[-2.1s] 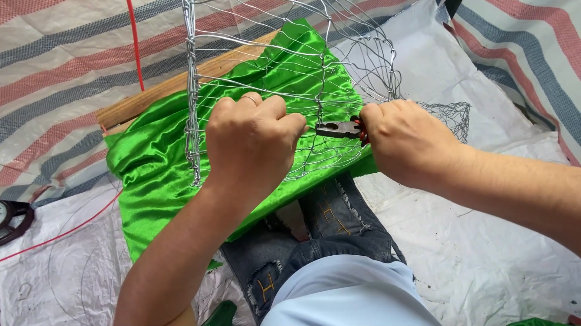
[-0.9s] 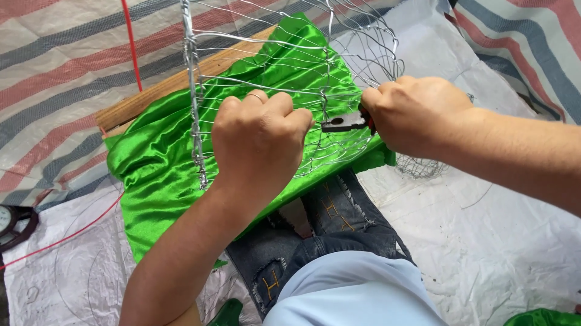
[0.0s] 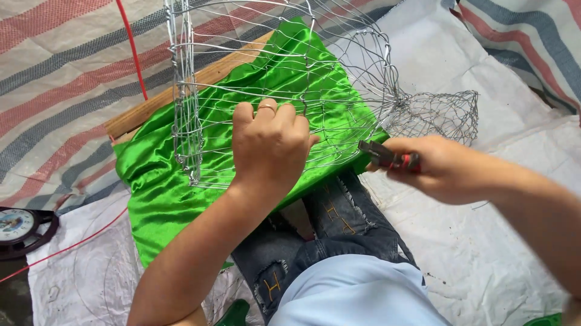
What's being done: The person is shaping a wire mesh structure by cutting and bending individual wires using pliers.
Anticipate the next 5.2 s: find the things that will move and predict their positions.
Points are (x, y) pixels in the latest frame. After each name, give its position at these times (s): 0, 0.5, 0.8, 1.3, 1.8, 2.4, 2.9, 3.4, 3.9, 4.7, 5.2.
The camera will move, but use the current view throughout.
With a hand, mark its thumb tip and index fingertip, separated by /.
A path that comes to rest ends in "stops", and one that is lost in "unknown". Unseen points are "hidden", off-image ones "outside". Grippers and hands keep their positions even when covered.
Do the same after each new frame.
pliers with red and black handles: (398, 160) (352, 162) (322, 151) (293, 125) (302, 137) (338, 112) (335, 115) (325, 123) (318, 129) stops
large silver wire cage: (281, 91) (255, 91) (243, 90) (208, 92) (230, 77) (246, 71) (252, 76) (251, 86) (253, 90) stops
left hand: (312, 134)/(295, 132) (283, 115)/(264, 131) (258, 119)/(238, 145) (192, 144)/(171, 130) (250, 124)/(228, 112) (263, 121)/(251, 108) (270, 117)/(263, 124) (273, 130)/(260, 129) (271, 134)/(259, 139) (277, 141)/(263, 134) (281, 138)/(265, 134)
right hand: (395, 176)/(376, 171) (340, 177)/(326, 167) (309, 163)/(294, 153) (279, 140)/(265, 128) (290, 153)/(275, 142) (349, 118)/(337, 96) (359, 116)/(351, 106) (354, 134)/(334, 117) (337, 141)/(325, 133) (322, 133)/(337, 121) (339, 131)/(338, 117)

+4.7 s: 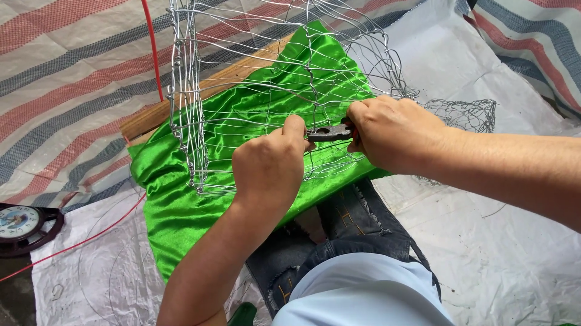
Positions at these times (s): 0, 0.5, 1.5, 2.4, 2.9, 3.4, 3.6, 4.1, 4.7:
pliers with red and black handles: (349, 132) (349, 131) (351, 132) (366, 128) (353, 132) (352, 133) (352, 132) (353, 133) (355, 135)
left hand: (305, 145)/(293, 137) (309, 142)/(295, 137) (312, 140)/(294, 135) (315, 145)/(294, 139) (317, 145)/(296, 139) stops
right hand: (351, 138)/(366, 127) (368, 136)/(367, 122) (354, 143)/(366, 123) (368, 140)/(384, 131) (355, 144)/(369, 131) (351, 144)/(366, 129) (351, 142)/(365, 129) (360, 139)/(371, 132) (369, 131)/(370, 128)

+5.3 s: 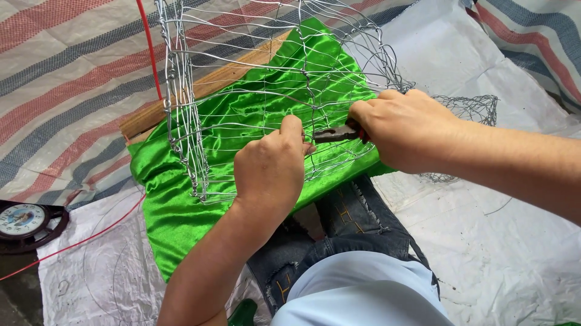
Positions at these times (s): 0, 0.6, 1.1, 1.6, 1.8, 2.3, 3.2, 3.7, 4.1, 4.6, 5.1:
pliers with red and black handles: (357, 131) (349, 135) (416, 152) (425, 181) (418, 183) (413, 181) (340, 155) (371, 132) (372, 130) (368, 134) (370, 126)
large silver wire cage: (281, 94) (284, 95) (283, 80) (273, 83) (273, 82) (246, 92) (282, 106) (287, 103) (286, 101) (279, 109) (276, 108)
left hand: (314, 148)/(292, 140) (316, 149)/(295, 143) (304, 136)/(273, 119) (289, 117)/(272, 136) (292, 125)/(281, 135) (224, 93)/(226, 100) (289, 139)/(278, 139) (293, 142)/(299, 115) (317, 159)/(304, 130) (313, 164)/(295, 149) (255, 135)/(240, 121)
right hand: (378, 132)/(372, 128) (364, 132)/(368, 124) (410, 159)/(392, 140) (415, 192)/(404, 178) (408, 193)/(396, 179) (405, 189)/(393, 174) (341, 182)/(325, 173) (353, 149)/(337, 149) (353, 148)/(337, 150) (349, 151)/(333, 154) (353, 141)/(340, 140)

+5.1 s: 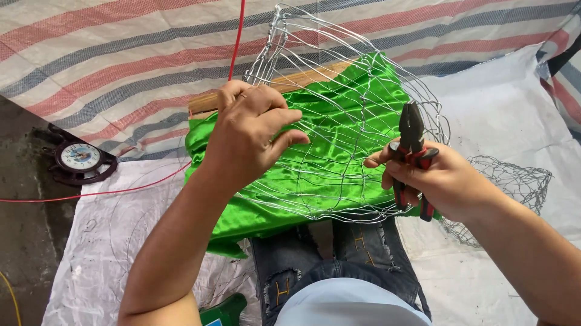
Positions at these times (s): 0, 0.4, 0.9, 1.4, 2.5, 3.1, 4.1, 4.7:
pliers with red and black handles: (413, 158) (418, 157) (417, 161) (417, 165) (408, 169) (401, 175) (413, 196) (411, 194)
large silver wire cage: (331, 118) (338, 118) (342, 118) (341, 122) (334, 121) (335, 125) (336, 123) (334, 129)
left hand: (307, 136)/(298, 120) (317, 150)/(294, 140) (299, 148)/(297, 97) (278, 122)/(288, 118) (347, 181)/(364, 154) (356, 172)/(352, 176) (343, 170)/(365, 148) (344, 178)/(369, 154)
right hand: (393, 167)/(380, 162) (395, 166)/(380, 165) (396, 173)/(378, 167) (395, 173)/(379, 170) (391, 188)/(378, 179) (391, 195)/(374, 178) (428, 193)/(425, 186) (430, 199)/(420, 184)

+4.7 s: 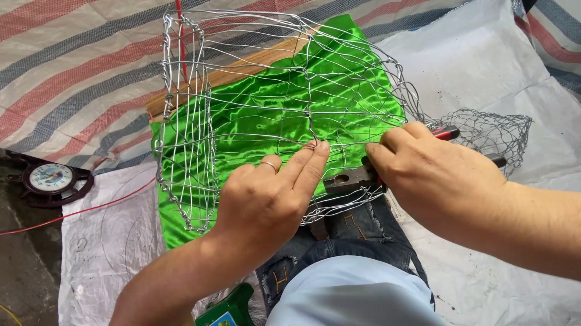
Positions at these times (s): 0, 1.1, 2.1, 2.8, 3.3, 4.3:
pliers with red and black handles: (378, 171) (376, 166) (379, 160) (381, 163) (382, 164) (367, 211)
left hand: (300, 170)/(320, 139) (302, 183)/(318, 146) (301, 182)/(319, 146) (300, 184)/(321, 149) (304, 185)/(322, 148) (294, 174)/(296, 183)
right hand: (397, 173)/(385, 159) (375, 168)/(376, 157) (379, 157)/(383, 148) (377, 158)/(385, 154) (377, 155)/(386, 154) (358, 232)/(360, 236)

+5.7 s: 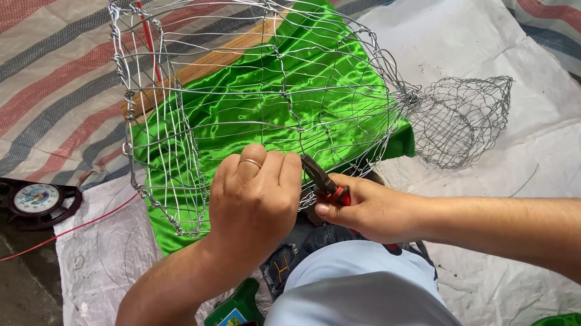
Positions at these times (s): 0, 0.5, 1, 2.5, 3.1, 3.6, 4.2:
pliers with red and black handles: (338, 194) (337, 193) (338, 189) (425, 186) (355, 187) (356, 197) (351, 200)
large silver wire cage: (259, 109) (261, 109) (260, 110) (243, 106) (226, 108) (236, 93) (255, 81)
left hand: (281, 162)/(288, 170) (285, 163)/(290, 167) (284, 160)/(289, 166) (255, 121)/(239, 122) (309, 140)/(332, 111) (321, 142)/(341, 129) (334, 138)/(328, 143)
right hand: (321, 210)/(322, 212) (329, 212)/(322, 208) (330, 207)/(334, 206) (421, 194)/(396, 173) (343, 201)/(328, 183) (343, 208)/(332, 204) (340, 214)/(329, 204)

